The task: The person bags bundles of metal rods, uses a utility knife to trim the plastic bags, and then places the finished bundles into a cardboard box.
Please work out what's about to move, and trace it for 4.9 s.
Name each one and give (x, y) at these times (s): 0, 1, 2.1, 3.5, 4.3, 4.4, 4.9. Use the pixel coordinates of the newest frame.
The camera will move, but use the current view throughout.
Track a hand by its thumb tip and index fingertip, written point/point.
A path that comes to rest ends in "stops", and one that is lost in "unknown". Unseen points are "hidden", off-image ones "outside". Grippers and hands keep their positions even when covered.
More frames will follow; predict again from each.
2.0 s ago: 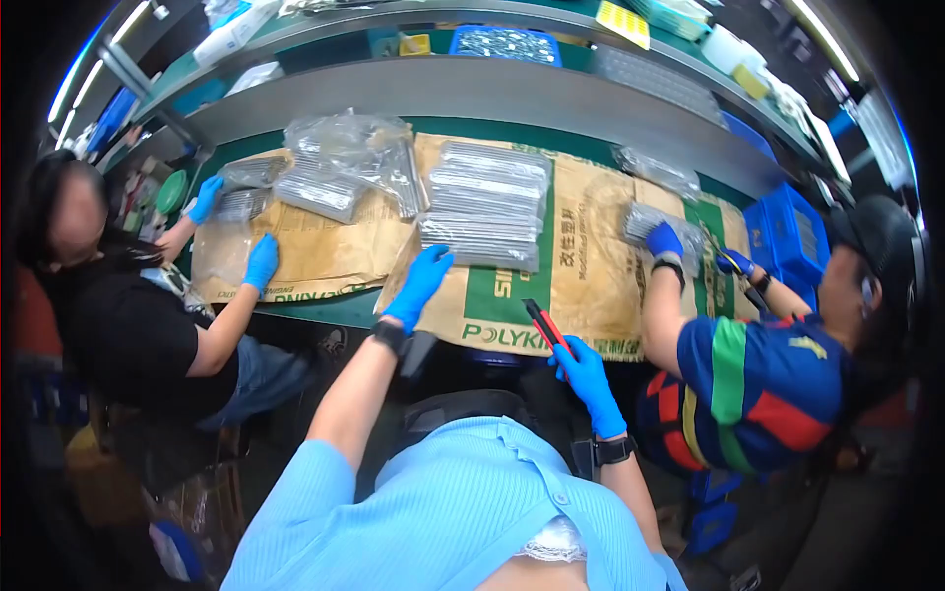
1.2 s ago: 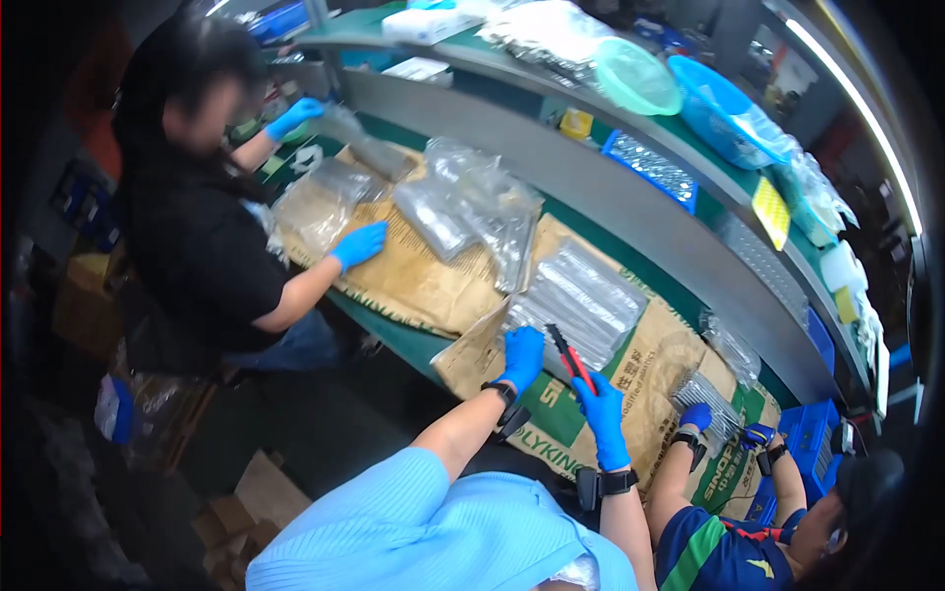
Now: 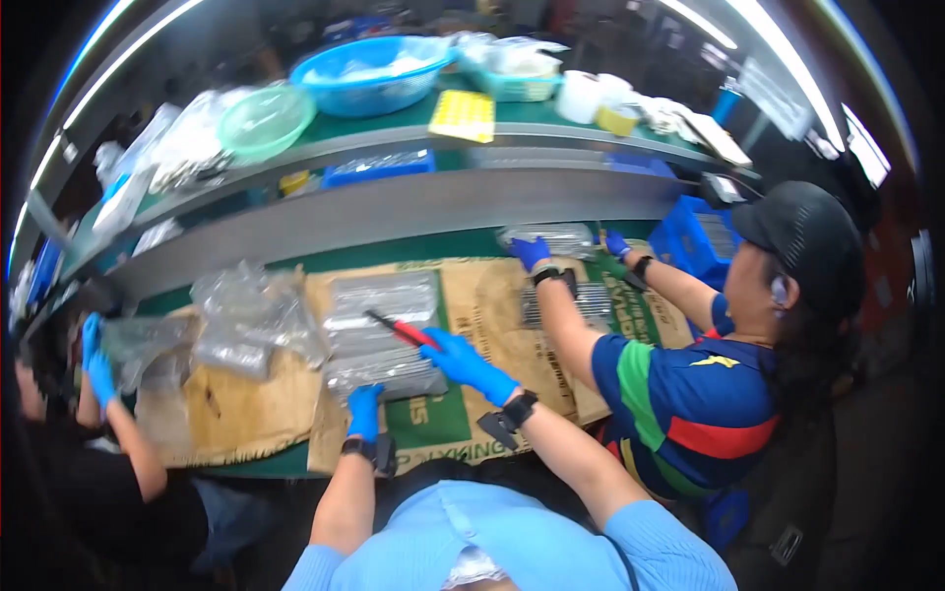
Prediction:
red utility knife: (405, 331) (427, 352) (410, 364) (472, 402) (475, 405) (473, 411) (474, 376)
clear bag of metal rods: (384, 375) (384, 374) (376, 380) (381, 373) (376, 393) (368, 404) (356, 373)
left hand: (378, 383)/(380, 386) (390, 378)/(393, 378) (399, 391)/(396, 389) (373, 413)/(360, 416) (367, 416)/(377, 431) (365, 431)/(373, 450) (341, 379)/(347, 395)
right hand: (422, 348)/(423, 334) (433, 362)/(428, 346) (424, 359)/(425, 359) (458, 403)/(464, 412) (464, 410)/(466, 414) (460, 422)/(463, 425) (453, 395)/(456, 395)

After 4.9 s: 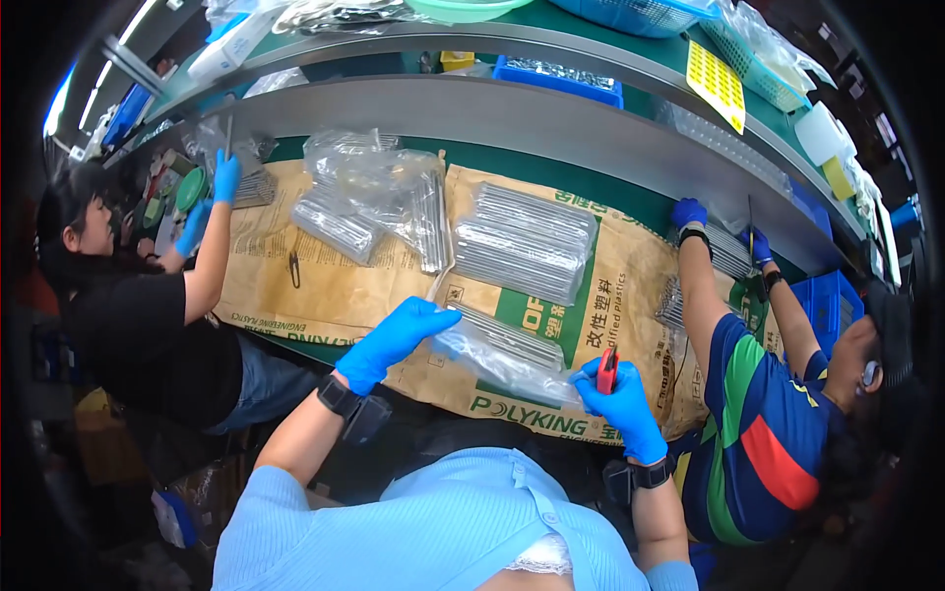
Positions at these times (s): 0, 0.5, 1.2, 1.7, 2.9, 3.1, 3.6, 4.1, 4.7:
red utility knife: (607, 369) (586, 280) hidden hidden (549, 352) (554, 334) (548, 322) (550, 311) (558, 310)
clear bag of metal rods: (520, 262) (520, 262) (522, 286) (523, 295) (530, 274) stops
left hand: (459, 317)/(457, 334) (479, 372)/(458, 366) (467, 264)/(465, 264) (462, 282)/(459, 283) (495, 280)/(490, 263) (515, 290)/(514, 276) (508, 290)/(509, 283) (523, 292)/(520, 292) (518, 297)/(518, 294)
right hand: (578, 381)/(577, 380) (570, 288)/(576, 283) (561, 331)/(560, 323) (577, 329)/(576, 325) (537, 371)/(542, 365) (549, 352)/(560, 333) (549, 343)/(553, 320) (557, 331)/(560, 308) (572, 327)/(569, 305)

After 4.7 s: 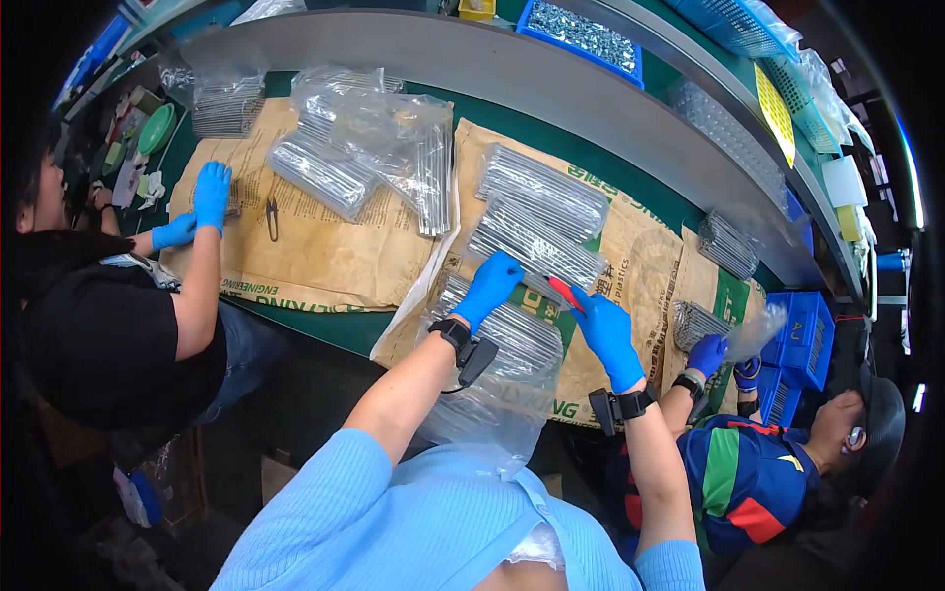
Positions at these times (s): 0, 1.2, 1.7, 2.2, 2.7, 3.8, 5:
red utility knife: (564, 291) (519, 301) (562, 357) (625, 243) (616, 224) (590, 201) (563, 226)
clear bag of metal rods: (537, 251) (529, 252) (525, 287) (525, 276) stops
clear bag of metal rods: (542, 192) (542, 192) (542, 192) (542, 192) (542, 193) (547, 192) (536, 214)
left hand: (518, 271)/(517, 268) (459, 258)/(451, 254) (453, 322)/(421, 321) (489, 214)/(483, 217) (483, 168)/(479, 175) (525, 186)/(522, 171) (524, 228)/(523, 229)
right hand: (577, 311)/(577, 288) (540, 306)/(538, 293) (570, 363)/(568, 353) (603, 254)/(602, 257) (590, 227)/(591, 232) (582, 213)/(591, 208) (573, 239)/(581, 234)

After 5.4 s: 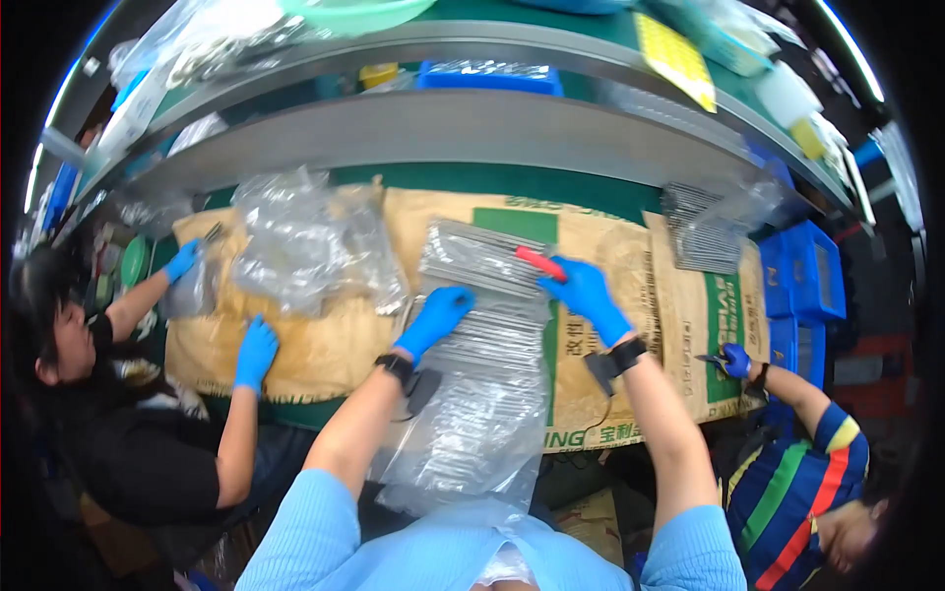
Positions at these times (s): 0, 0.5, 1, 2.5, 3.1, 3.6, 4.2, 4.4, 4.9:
red utility knife: (540, 263) (506, 292) (625, 130) (613, 332) (605, 321) (589, 203) (604, 284) (599, 391) (560, 283)
clear bag of metal rods: (472, 414) (472, 414) (472, 414) (472, 414) (472, 414) (472, 414) (472, 389) (481, 391) (490, 365)
clear bag of metal rods: (490, 337) (490, 337) (490, 337) (504, 255) (503, 242) (495, 234) (494, 217) stops
clear bag of metal rods: (484, 263) (481, 264) (509, 179) (519, 182) (519, 182) (519, 182) hidden hidden hidden
left hand: (467, 305)/(466, 300) (411, 285)/(407, 281) (438, 116)/(438, 132) (472, 153)/(488, 167) (378, 401)/(385, 406) (421, 440)/(437, 450) (426, 428)/(451, 429) (421, 437)/(445, 438) (429, 353)/(438, 339)
right hand: (540, 282)/(546, 265) (509, 305)/(517, 295) (590, 158)/(594, 161) (571, 362)/(569, 360) (585, 336)/(588, 331) (571, 196)/(571, 204) (595, 319)/(598, 313) (581, 416)/(572, 398) (532, 303)/(529, 314)

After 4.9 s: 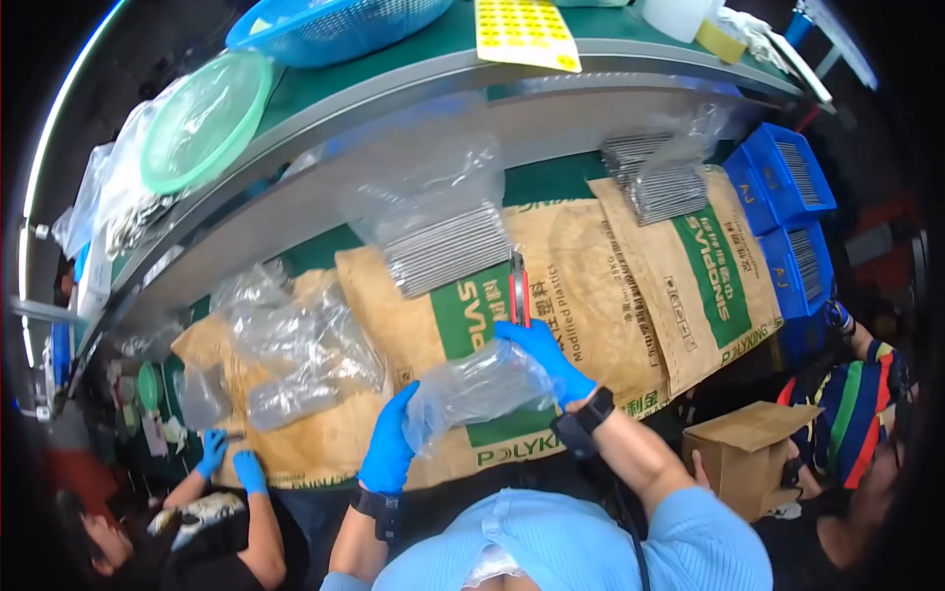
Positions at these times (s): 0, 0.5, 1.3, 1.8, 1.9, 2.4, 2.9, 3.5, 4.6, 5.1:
red utility knife: (520, 293) (520, 182) (486, 467) (373, 468) (341, 445) (355, 369) (352, 362) (374, 431) (319, 424) (317, 421)
clear bag of metal rods: (480, 387) (441, 255) (440, 277) stops
clear bag of metal rods: (295, 396) (295, 396) (295, 396) (295, 396) (285, 396) (288, 392) (288, 393) (305, 452) (292, 413) (290, 414)
left hand: (412, 397)/(419, 380) (345, 238)/(383, 231) (422, 392)/(397, 355) (293, 412)/(295, 411) (278, 401)/(273, 400) (276, 414)/(277, 415) (276, 409)/(288, 413) (288, 456)/(299, 469) (303, 401)/(302, 397) (300, 399)/(299, 395)
right hand: (497, 322)/(499, 331) (502, 194)/(497, 199) (471, 480)/(471, 467) (378, 488)/(380, 473) (351, 466)/(352, 450) (351, 389)/(358, 386) (347, 383)/(355, 379) (369, 453)/(379, 452) (335, 438)/(329, 418) (331, 435)/(326, 416)

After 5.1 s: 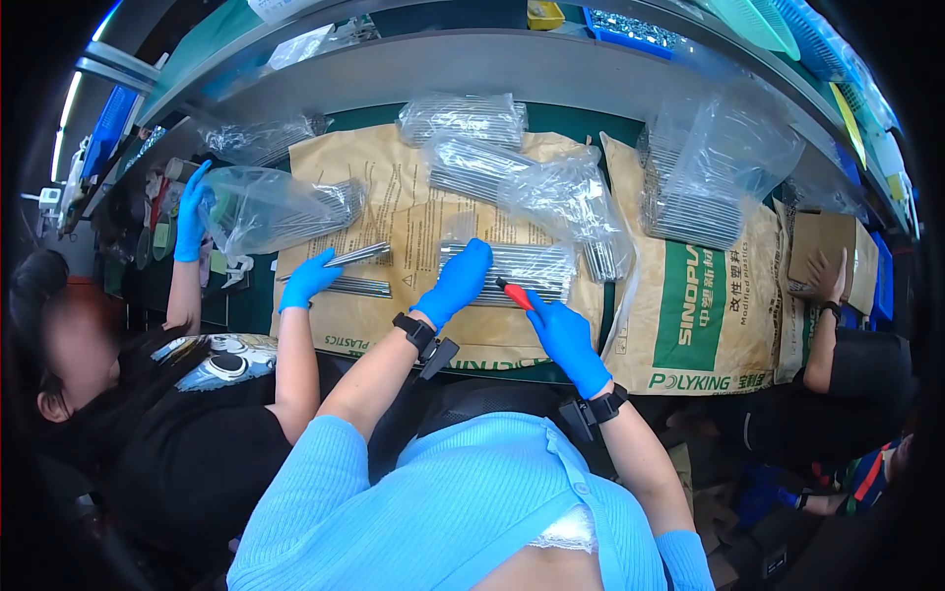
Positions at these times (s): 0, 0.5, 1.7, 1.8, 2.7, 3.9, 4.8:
red utility knife: (515, 294) (573, 278) (640, 249) (672, 288) (829, 233) (638, 281) (808, 310)
clear bag of metal rods: (509, 273) (505, 272) (519, 306) (548, 328) (771, 230) (731, 267) (731, 267)
loose clear bag with a few rods: (588, 225) (588, 225) (588, 225) (588, 225) (588, 225) (618, 226) (777, 273)
left hand: (485, 263)/(485, 258) (476, 223)/(469, 200) (461, 242)/(475, 247) (475, 273)/(486, 281) (756, 184)/(755, 191) (601, 170)/(604, 188) (791, 227)/(790, 250)
right hand: (531, 315)/(532, 291) (574, 293)/(581, 268) (600, 267)/(604, 277) (627, 311)/(629, 320) (816, 221)/(815, 228) (606, 301)/(612, 292) (780, 301)/(774, 294)

